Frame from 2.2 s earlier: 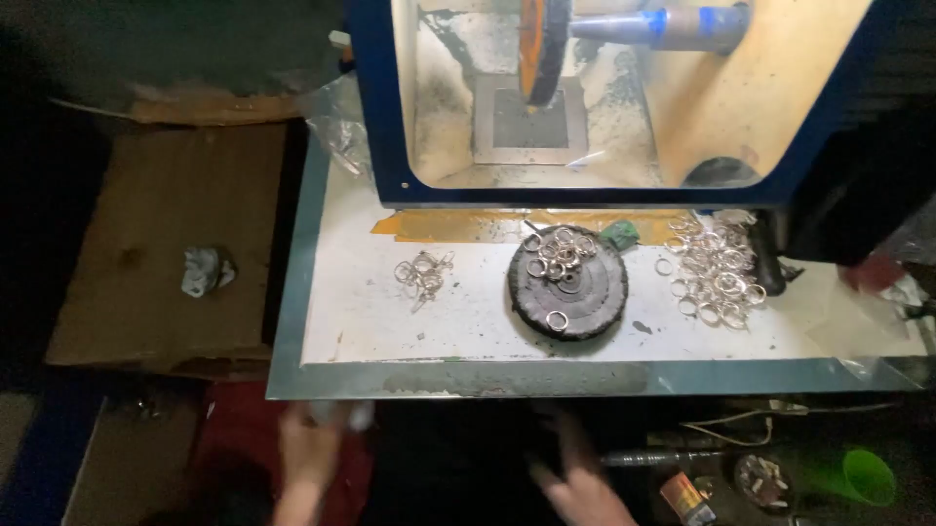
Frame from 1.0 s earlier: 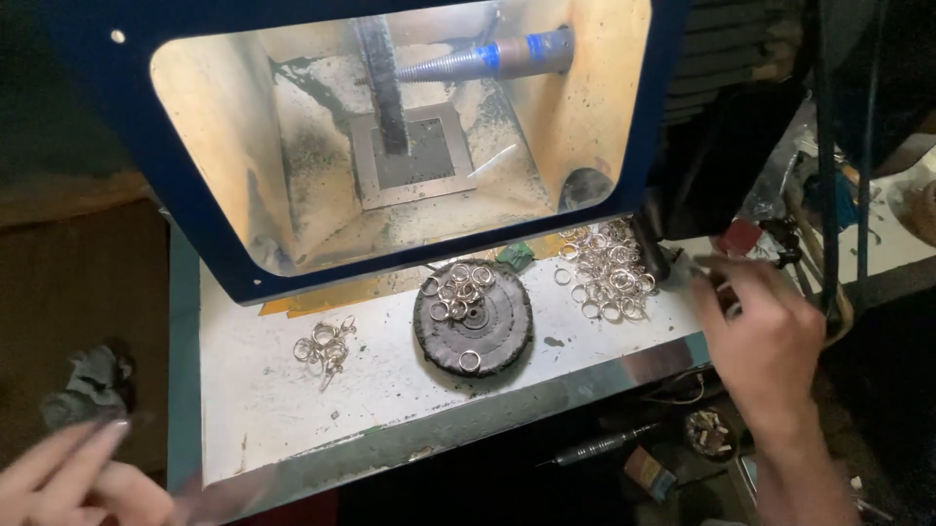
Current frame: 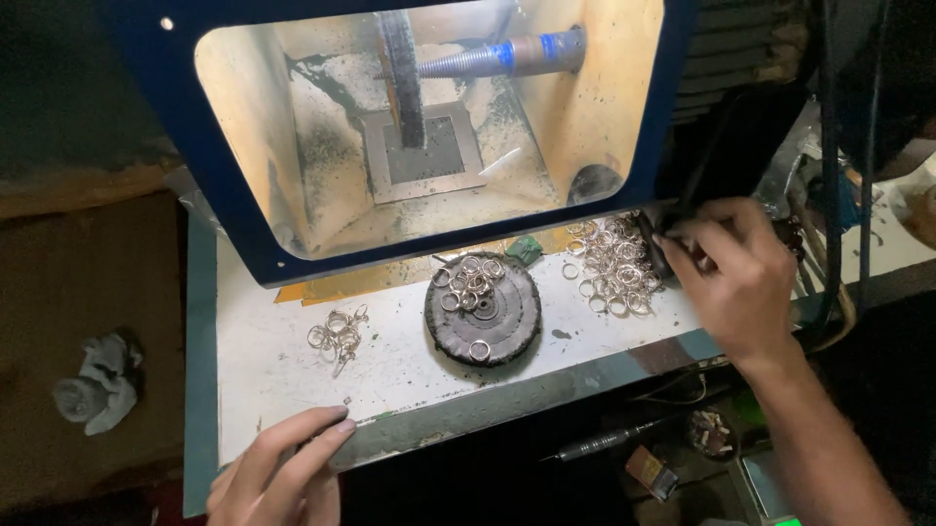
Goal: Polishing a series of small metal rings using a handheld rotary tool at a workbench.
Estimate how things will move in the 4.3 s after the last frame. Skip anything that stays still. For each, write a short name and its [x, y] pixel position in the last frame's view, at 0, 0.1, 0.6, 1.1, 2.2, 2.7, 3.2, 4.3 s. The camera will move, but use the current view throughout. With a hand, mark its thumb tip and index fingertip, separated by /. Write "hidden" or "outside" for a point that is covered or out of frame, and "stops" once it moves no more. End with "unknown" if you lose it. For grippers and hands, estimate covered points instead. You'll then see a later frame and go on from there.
black rubber finger sleeve: [687, 251] [658, 248] [578, 356] [520, 401] [356, 354] [301, 385] [295, 386] [447, 363]
black rubber thumb sleeve: hidden hidden hidden hidden [668, 221] hidden hidden [502, 405]
left hand: [335, 445]/[354, 419] [368, 440]/[384, 412] [563, 417]/[582, 396] [532, 433]/[537, 405] [373, 376]/[362, 333] [311, 395]/[309, 373] [305, 401]/[304, 375] [508, 429]/[484, 356]
right hand: [664, 238]/[679, 230] [664, 264]/[683, 258] [577, 394]/[643, 355] [553, 423]/[526, 386] [681, 217]/[675, 206] [667, 218]/[662, 227] [651, 174]/[646, 201] [553, 465]/[592, 448]

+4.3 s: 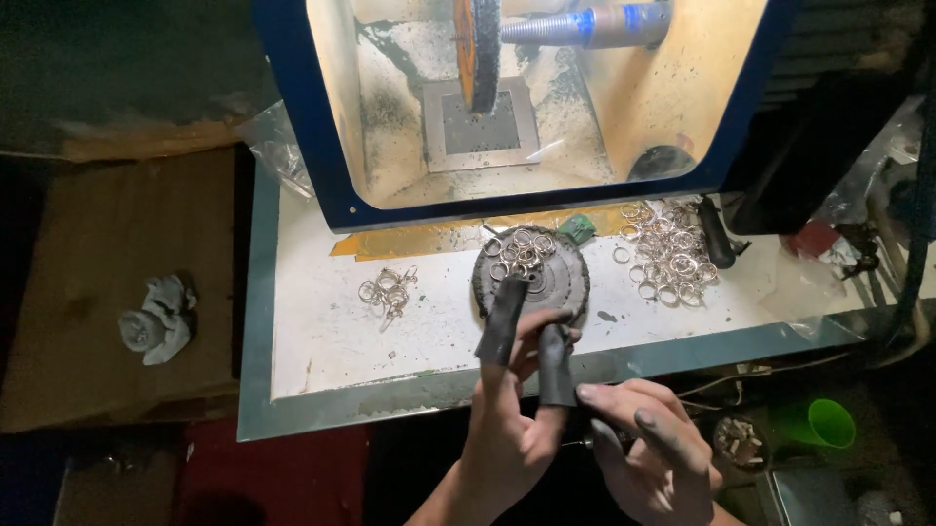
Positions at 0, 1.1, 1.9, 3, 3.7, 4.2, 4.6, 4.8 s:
handheld rotary tool: [582, 443] [612, 329] [552, 270] [538, 319] [618, 255] stops
black rubber finger sleeve: [503, 320] [476, 304] [477, 297] [506, 305] [514, 314] stops
black rubber thumb sleeve: [554, 365] [504, 353] [504, 348] [503, 337] [521, 345] stops
small silver ring: hidden hidden hidden [485, 296] [517, 322] stops
left hand: [556, 390]/[542, 315] [487, 356]/[473, 332] [490, 345]/[468, 338] [497, 345]/[504, 291] [502, 339]/[501, 337] [498, 338]/[489, 340] stops
right hand: [598, 430]/[645, 413] [584, 334]/[588, 306] [526, 280]/[540, 259] [537, 336]/[533, 250] [607, 264]/[621, 247] [607, 259]/[623, 234] stops

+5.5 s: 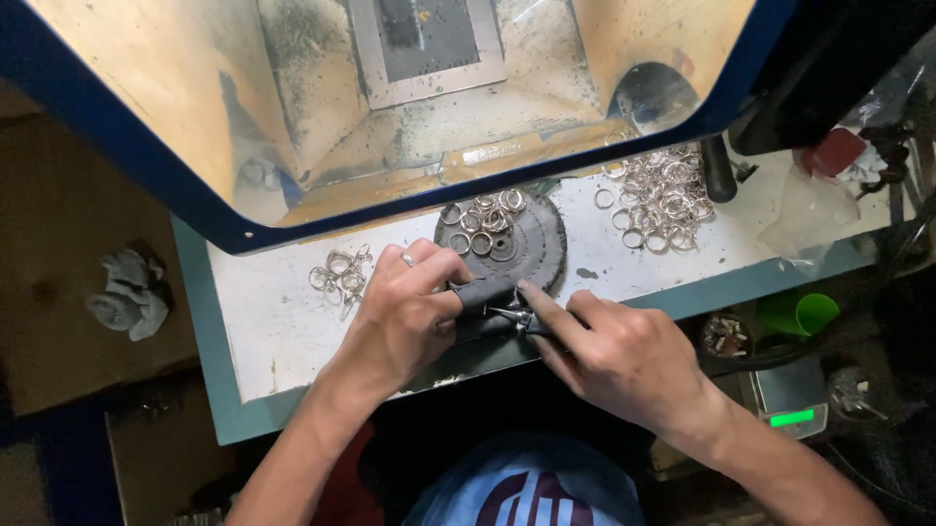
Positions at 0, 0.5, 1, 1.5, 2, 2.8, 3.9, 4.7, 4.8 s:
handheld rotary tool: [535, 321] [532, 319] [532, 325] [533, 325] [532, 324] [529, 319] [527, 319] [535, 293] [506, 278]
black rubber finger sleeve: [484, 292] [484, 292] [483, 295] [485, 294] [485, 296] [485, 295] [483, 294] [343, 272] [325, 281]
black rubber thumb sleeve: [481, 326] [481, 325] [482, 329] [482, 329] [481, 329] [480, 328] [479, 327] [380, 333] [372, 351]
small silver ring: [487, 310] [487, 310] [485, 309] [486, 310] [487, 311] [486, 311] [487, 310] [362, 314] [362, 314]
left hand: [455, 311]/[444, 327] [454, 304]/[445, 329] [445, 310]/[441, 331] [443, 313]/[443, 331] [446, 318]/[445, 327] [446, 310]/[441, 329] [446, 308]/[443, 328] [314, 321]/[326, 309] [332, 328]/[308, 323]
right hand: [538, 337]/[523, 285] [533, 333]/[519, 280] [535, 342]/[518, 283] [535, 343]/[517, 283] [538, 338]/[519, 287] [537, 337]/[521, 280] [535, 337]/[522, 282] [525, 309]/[521, 244] [511, 294]/[490, 233]

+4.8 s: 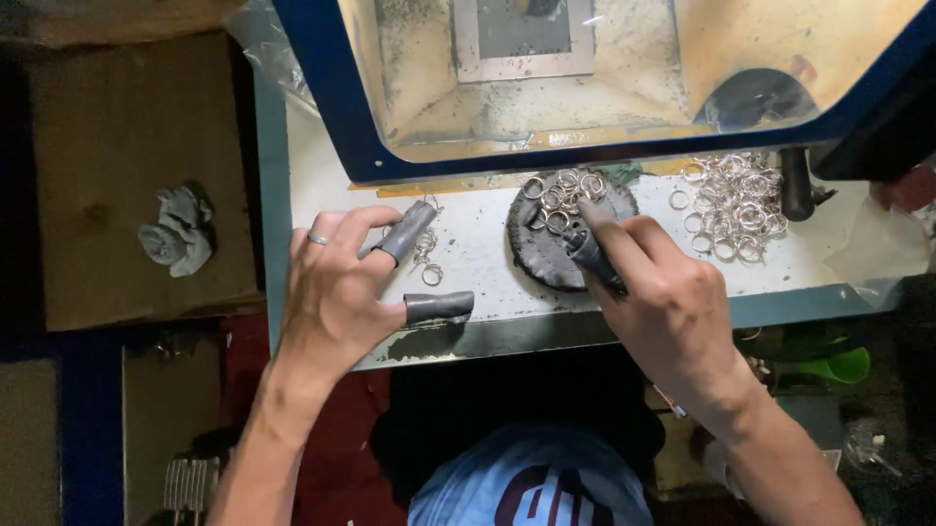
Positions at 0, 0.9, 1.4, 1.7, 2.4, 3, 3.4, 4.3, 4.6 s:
handheld rotary tool: [588, 253] [578, 274] [591, 262] [594, 255] [671, 208] [686, 219] [658, 307] [622, 303] [619, 301]
black rubber finger sleeve: [405, 232] [464, 298] [552, 269] [560, 264] [574, 270] stops
black rubber thumb sleeve: [439, 307] [488, 350] [567, 311] [572, 303] [586, 297] [582, 297] stops
small silver ring: hidden [569, 231] [563, 284] [567, 280] [581, 284] stops
left hand: [404, 279]/[384, 270] [496, 339]/[453, 315] [528, 301]/[532, 295] [547, 299]/[546, 298] [550, 271]/[552, 284] [532, 270]/[550, 281] [541, 280]/[543, 288] [542, 280]/[545, 283] [545, 274]/[554, 282]
right hand: [587, 271]/[584, 205] [602, 294]/[573, 209] [589, 285]/[591, 170] [587, 281]/[604, 166] [660, 222]/[681, 195] [676, 237]/[695, 187] [647, 326]/[654, 265] [613, 315]/[615, 263] [613, 315]/[615, 262]

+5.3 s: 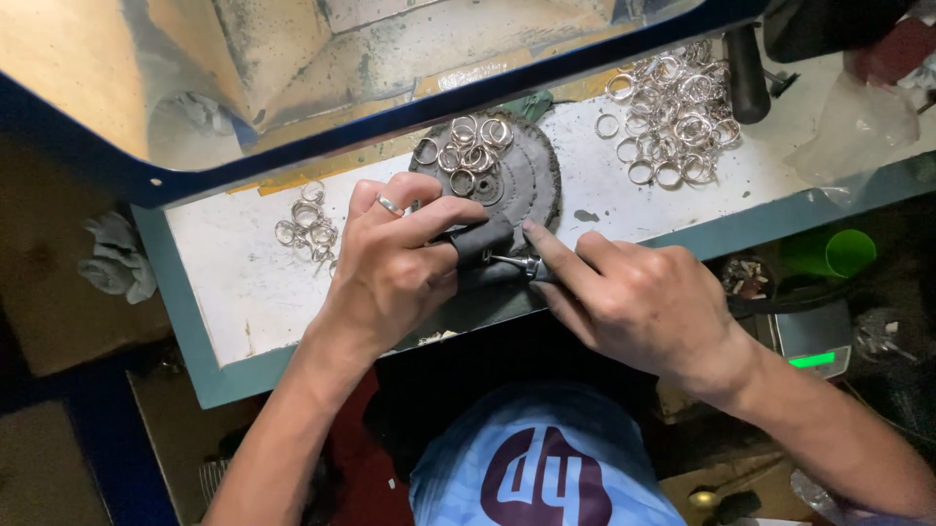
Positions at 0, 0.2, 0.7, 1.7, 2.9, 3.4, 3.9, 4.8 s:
handheld rotary tool: [543, 269] [541, 268] [538, 266] [591, 240] [502, 247] [533, 251] [523, 221] [582, 152]
black rubber finger sleeve: [481, 240] [482, 241] [481, 239] [345, 278] [429, 277] [462, 256] [467, 237] [476, 243]
black rubber thumb sleeve: [490, 275] [490, 274] [489, 274] [380, 309] [449, 317] [486, 308] [483, 287] [498, 273]
small silver ring: hidden hidden hidden [453, 189] hidden [484, 273] [490, 250] [492, 257]
left hand: [458, 258]/[459, 266] [457, 259]/[456, 273] [456, 259]/[451, 271] [363, 272]/[359, 268] [423, 296]/[417, 288] [477, 285]/[448, 283] [459, 287]/[447, 275] [440, 281]/[435, 293]
right hand: [540, 284]/[525, 224] [541, 282]/[526, 224] [538, 281]/[527, 221] [594, 263]/[590, 190] [474, 273]/[462, 130] [491, 273]/[505, 148] [486, 236]/[503, 128] [570, 165]/[592, 118]

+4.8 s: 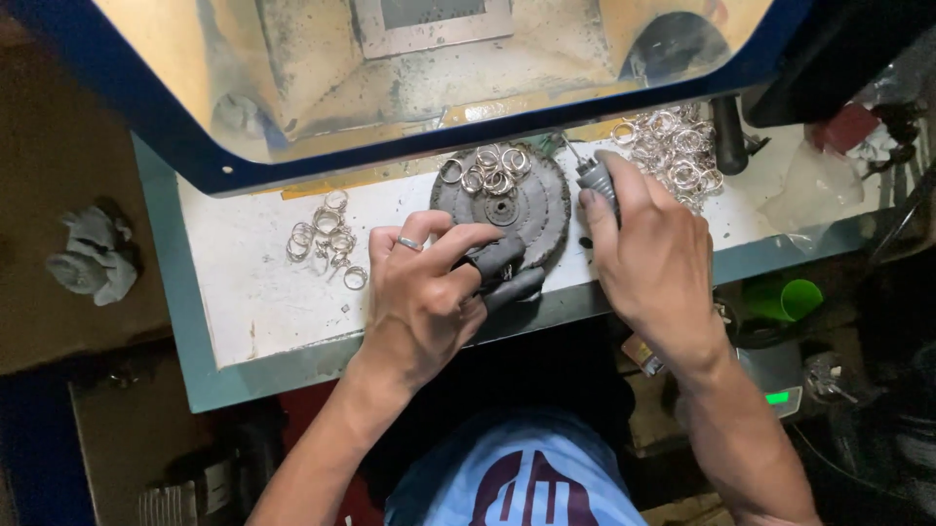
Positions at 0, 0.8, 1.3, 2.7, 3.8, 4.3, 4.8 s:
handheld rotary tool: [597, 183] [617, 195] [593, 175] [549, 284] stops
left hand: [458, 291]/[454, 302] [452, 270]/[462, 285] [457, 274]/[475, 279] [472, 270]/[485, 268] [466, 275]/[467, 282] [469, 273]/[463, 285] [467, 270]/[470, 283]
right hand: [588, 192]/[606, 155] [609, 209]/[620, 155] [582, 188]/[604, 134] [552, 298]/[540, 244] stops

